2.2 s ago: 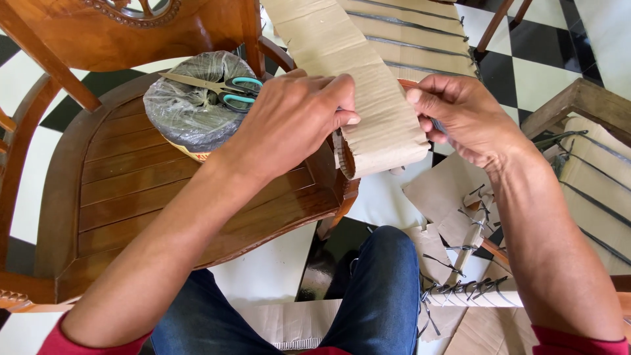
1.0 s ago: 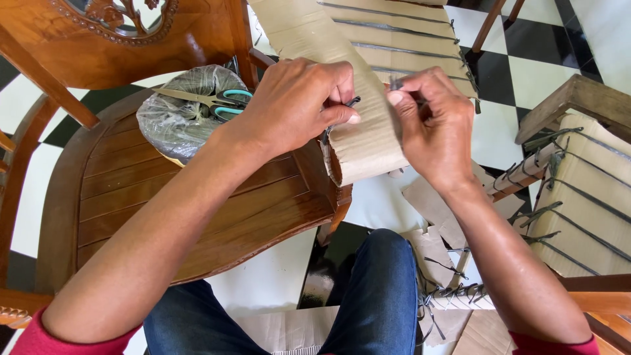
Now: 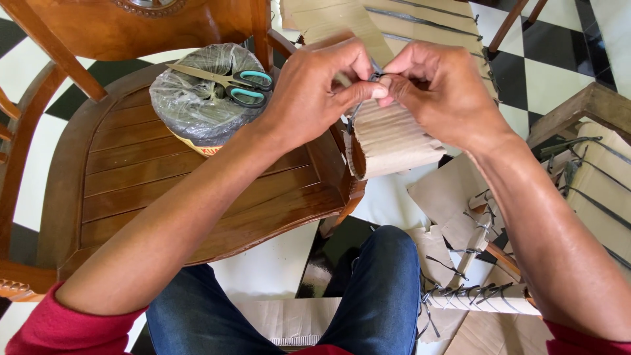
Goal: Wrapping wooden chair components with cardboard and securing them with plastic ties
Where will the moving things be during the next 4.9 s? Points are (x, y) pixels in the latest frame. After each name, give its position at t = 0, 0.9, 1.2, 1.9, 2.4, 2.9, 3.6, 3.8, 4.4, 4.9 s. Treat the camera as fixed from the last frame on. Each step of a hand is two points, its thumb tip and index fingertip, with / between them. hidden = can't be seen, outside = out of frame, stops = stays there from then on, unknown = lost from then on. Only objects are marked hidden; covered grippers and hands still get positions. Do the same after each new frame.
short thin grey plastic tie: (375, 77) (366, 101) (361, 107) (392, 101) (387, 99) (383, 110) (381, 105) (386, 106) (374, 124) (371, 110)
left hand: (383, 91)/(358, 87) (402, 80)/(390, 77) (405, 80)/(394, 80) (382, 94)/(366, 97) (388, 109)/(393, 79) (374, 107)/(376, 99) (373, 95)/(374, 95) (378, 110)/(372, 96) (360, 119)/(370, 91) (366, 108)/(381, 105)
right hand: (382, 88)/(382, 87) (377, 105)/(374, 98) (376, 106)/(374, 102) (393, 93)/(387, 105) (390, 95)/(384, 104) (383, 105)/(385, 121) (390, 100)/(377, 114) (390, 96)/(380, 105) (384, 121)/(385, 121) (386, 99)/(399, 113)

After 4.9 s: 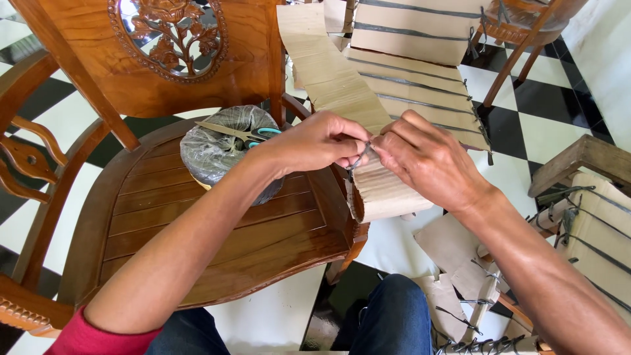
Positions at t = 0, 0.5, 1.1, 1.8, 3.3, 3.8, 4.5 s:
short thin grey plastic tie: (365, 151) (378, 156) (385, 160) (388, 161) hidden (292, 328) (296, 321)
wide grey plastic tie: hidden hidden hidden hidden hidden (415, 337) outside
left hand: (361, 149)/(375, 146) (359, 157)/(355, 164) (359, 167)/(351, 166) (356, 160)/(351, 161) (234, 268)/(239, 257) (281, 322)/(281, 315) (309, 318)/(307, 310)
right hand: (376, 143)/(389, 154) (400, 149)/(401, 153) (411, 160)/(410, 161) (419, 160)/(418, 164) (415, 312)/(415, 312) (420, 338)/(410, 335) outside

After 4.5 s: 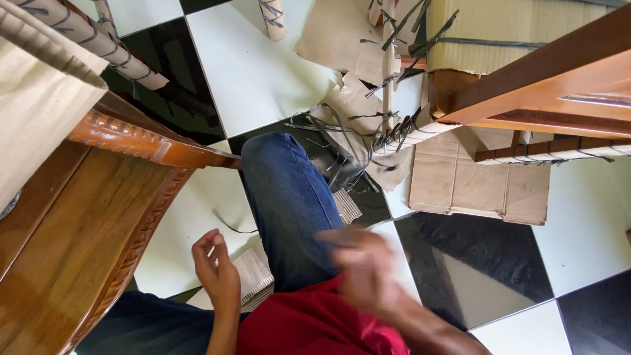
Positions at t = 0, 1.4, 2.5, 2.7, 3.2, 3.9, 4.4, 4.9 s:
scissors with teal and black handles: hidden outside outside outside outside outside (18, 247) outside
wide grey plastic tie: (340, 240) outside outside outside outside (5, 314) outside (25, 314)
long grey plastic tie offcut: hidden hidden hidden hidden hidden (113, 310) (109, 315) (93, 346)
left hand: (222, 242)/(223, 233) outside outside outside outside outside outside outside
right hand: (355, 256)/(344, 262) outside outside outside outside outside (101, 240)/(100, 211) (79, 314)/(91, 308)

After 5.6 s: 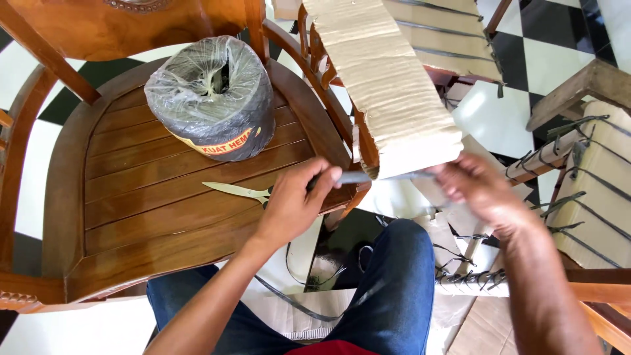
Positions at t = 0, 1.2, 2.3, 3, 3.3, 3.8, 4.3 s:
wide grey plastic tie: (360, 177) (427, 41) (391, 70) (363, 94) (372, 76) (371, 100) (365, 111)
left hand: (336, 175)/(333, 186) (371, 44)/(363, 32) (373, 13)/(396, 18) (367, 84)/(370, 96) (370, 86)/(365, 88) (332, 119)/(315, 133) (330, 137)/(316, 161)
right hand: (436, 170)/(424, 169) (422, 53)/(410, 55) (396, 63)/(375, 79) (394, 84)/(380, 71) (397, 72)/(386, 61) (419, 73)/(412, 77) (433, 65)/(422, 78)

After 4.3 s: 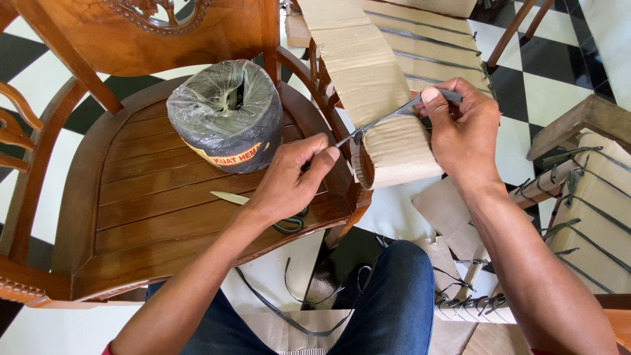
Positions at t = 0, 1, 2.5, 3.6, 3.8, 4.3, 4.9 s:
wide grey plastic tie: (367, 127) (366, 131) (359, 131) (364, 114) (361, 116) (360, 117) (362, 128)
left hand: (333, 150)/(319, 172) (316, 123)/(317, 147) (325, 132)/(319, 151) (351, 132)/(352, 117) (355, 134)/(353, 121) (347, 129)/(345, 120) (362, 137)/(348, 134)
right hand: (430, 87)/(420, 99) (413, 109)/(405, 113) (367, 106)/(361, 118) (366, 111)/(360, 115) (360, 111)/(366, 110) (370, 125)/(362, 113) (369, 120)/(372, 140)

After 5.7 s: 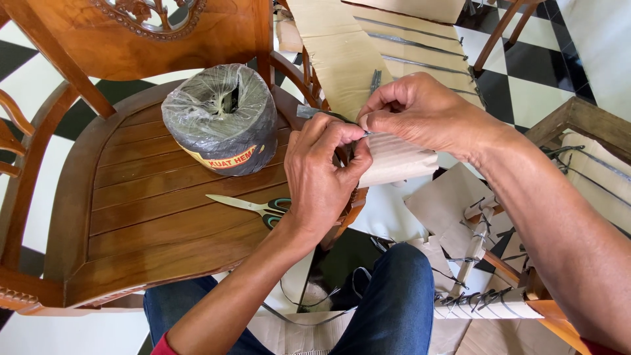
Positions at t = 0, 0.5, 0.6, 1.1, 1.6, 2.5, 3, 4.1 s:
wide grey plastic tie: (363, 130) (363, 129) (363, 129) (365, 139) (379, 132) stops
long grey plastic tie offcut: (288, 319) (288, 319) (288, 319) (288, 319) (288, 319) (288, 319) (282, 234) (372, 35)
left hand: (363, 145)/(360, 140) (359, 152)/(357, 145) (357, 156)/(355, 147) (359, 168)/(357, 160) (245, 198)/(241, 189) (235, 194)/(230, 185) (245, 208)/(245, 182) (296, 16)/(289, 37)
right hand: (371, 128)/(364, 132) (362, 118)/(362, 125) (368, 110)/(371, 118) (386, 100)/(382, 102) (348, 261)/(347, 259) (308, 278)/(309, 271) (312, 274)/(313, 269) (388, 40)/(383, 59)

